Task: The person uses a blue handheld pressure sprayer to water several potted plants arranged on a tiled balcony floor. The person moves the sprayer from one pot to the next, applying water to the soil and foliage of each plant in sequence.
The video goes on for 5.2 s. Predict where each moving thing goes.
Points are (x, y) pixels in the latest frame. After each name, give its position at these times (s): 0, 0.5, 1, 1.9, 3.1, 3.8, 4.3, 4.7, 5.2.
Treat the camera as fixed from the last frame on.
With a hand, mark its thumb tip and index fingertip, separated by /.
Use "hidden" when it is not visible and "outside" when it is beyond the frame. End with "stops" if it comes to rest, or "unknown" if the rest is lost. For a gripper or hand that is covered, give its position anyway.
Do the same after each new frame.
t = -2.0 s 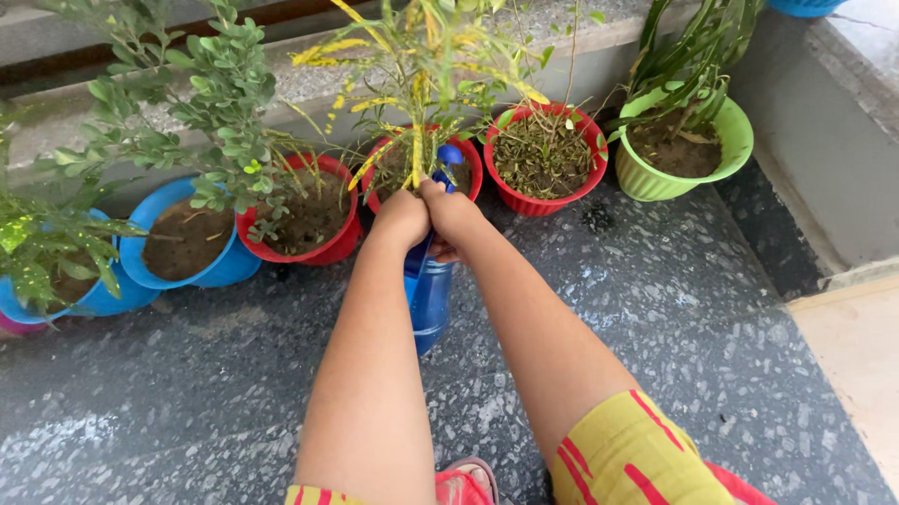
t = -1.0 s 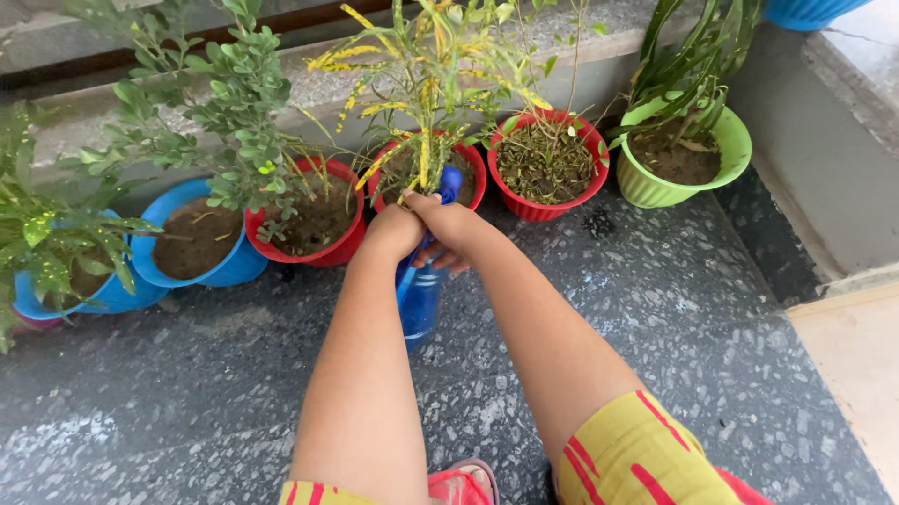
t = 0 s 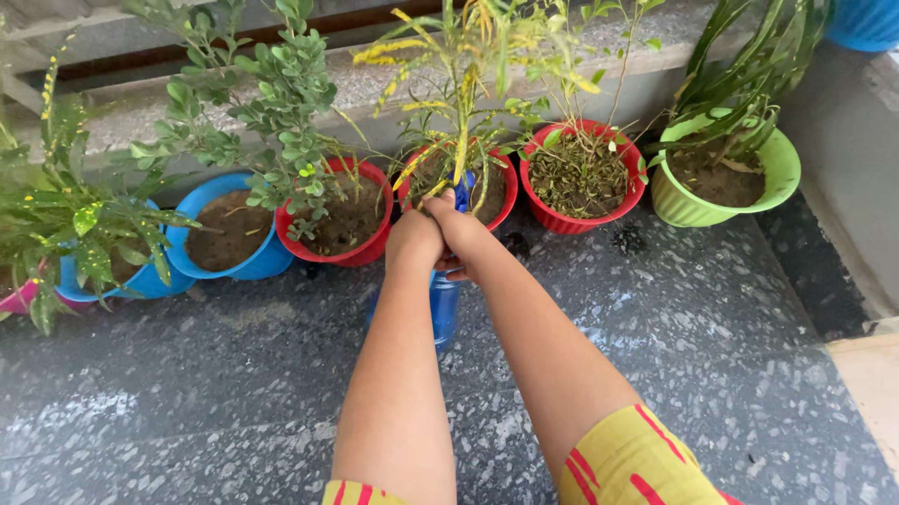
blue handheld pressure sprayer: (441, 289) (445, 299) (434, 289) (438, 290) (437, 304) (460, 299) (466, 295) stops
left hand: (449, 196)/(435, 233) (446, 203)/(431, 229) (442, 200)/(432, 228) (445, 199)/(430, 224) (446, 203)/(429, 232) (480, 200)/(479, 238) (482, 192)/(470, 220) (474, 193)/(465, 216) (478, 190)/(467, 212)
right hand: (426, 198)/(426, 238) (425, 206)/(428, 234) (422, 204)/(430, 232) (429, 196)/(431, 225) (418, 206)/(427, 248) (451, 194)/(462, 244) stops

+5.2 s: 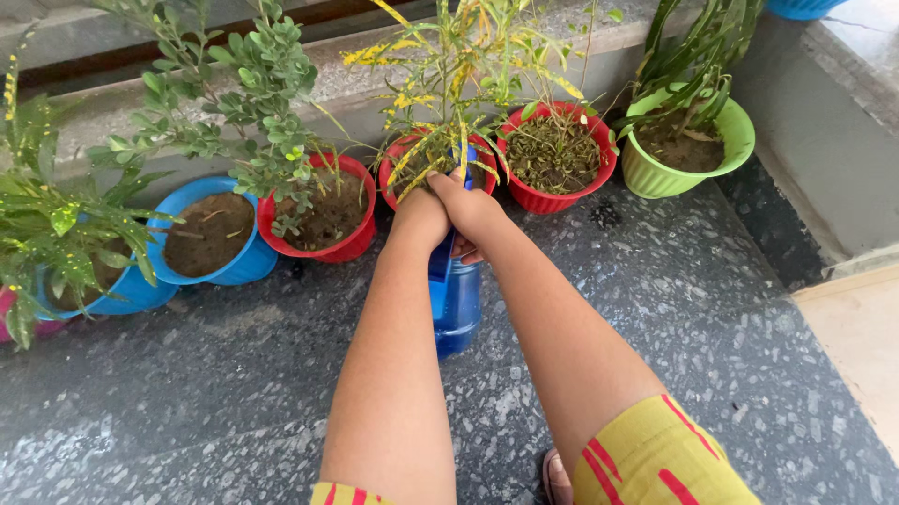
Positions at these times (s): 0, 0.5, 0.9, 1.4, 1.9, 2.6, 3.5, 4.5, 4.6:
blue handheld pressure sprayer: (454, 278) (503, 249) (518, 238) (514, 248) (557, 224) (590, 225) (576, 236) (596, 218) (600, 216)
left hand: (456, 171)/(447, 196) (514, 145)/(495, 182) (526, 141)/(520, 170) (533, 160)/(517, 186) (586, 129)/(551, 143) (656, 124)/(656, 96) (617, 172)/(612, 149) (676, 105)/(667, 83) (711, 78)/(701, 49)
right hand: (432, 175)/(449, 225) (493, 144)/(500, 195) (525, 136)/(515, 159) (534, 141)/(529, 175) (581, 158)/(546, 194) (597, 187)/(578, 200) (588, 192)/(569, 205) (631, 162)/(585, 194) (634, 160)/(590, 191)

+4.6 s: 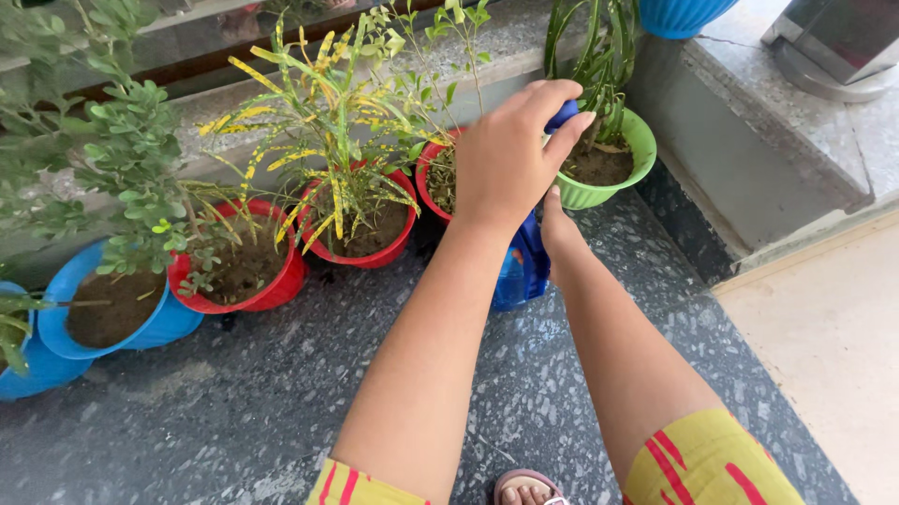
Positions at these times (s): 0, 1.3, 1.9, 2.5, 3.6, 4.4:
blue handheld pressure sprayer: (521, 247) (451, 267) (454, 276) (453, 275) (458, 271) (463, 275)
left hand: (585, 122)/(572, 96) (449, 183)/(452, 224) (456, 189)/(456, 215) (460, 188)/(455, 217) (462, 183)/(458, 215) (466, 192)/(460, 217)
right hand: (554, 186)/(519, 217) (461, 169)/(463, 207) (449, 180)/(449, 202) (452, 180)/(450, 200) (456, 177)/(454, 207) (461, 182)/(462, 210)

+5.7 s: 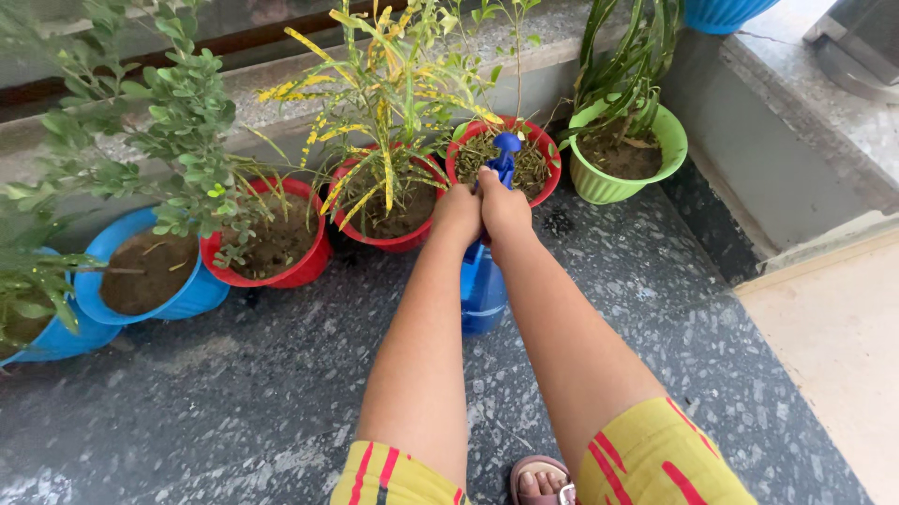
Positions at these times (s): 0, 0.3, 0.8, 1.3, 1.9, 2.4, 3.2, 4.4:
blue handheld pressure sprayer: (479, 264) (478, 262) (554, 233) (594, 239) (593, 249) (589, 248) (565, 255) (502, 267)
left hand: (487, 182)/(481, 200) (491, 173)/(476, 203) (567, 119)/(565, 171) (630, 150)/(604, 183) (628, 161)/(601, 194) (626, 160)/(600, 191) (607, 166)/(583, 194) (512, 176)/(504, 190)
right hand: (484, 168)/(482, 198) (488, 160)/(480, 198) (581, 128)/(574, 165) (603, 152)/(599, 171) (599, 163)/(601, 183) (598, 159)/(599, 181) (579, 165)/(580, 181) (502, 168)/(510, 182)

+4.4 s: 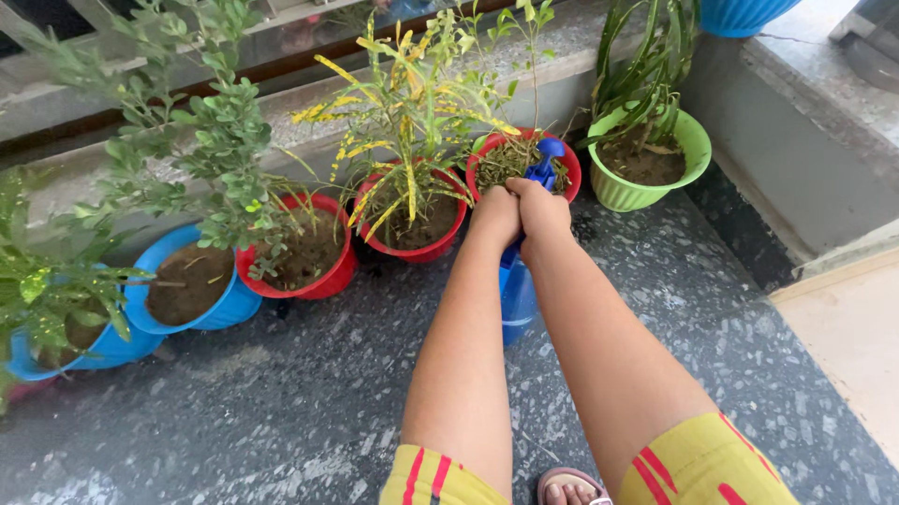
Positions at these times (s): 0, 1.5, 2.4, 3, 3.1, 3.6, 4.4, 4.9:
blue handheld pressure sprayer: (514, 275) (484, 277) (497, 271) (489, 284) (481, 285) (421, 293) (397, 310) (386, 319)
left hand: (521, 185)/(514, 200) (499, 187)/(486, 210) (511, 184)/(503, 209) (500, 196)/(488, 215) (494, 194)/(484, 213) (429, 208)/(428, 232) (406, 224)/(405, 244) (392, 222)/(380, 247)
right hand: (511, 178)/(519, 192) (476, 180)/(485, 209) (490, 174)/(501, 208) (483, 180)/(492, 208) (474, 180)/(482, 205) (425, 190)/(414, 220) (393, 214)/(393, 238) (374, 224)/(379, 251)

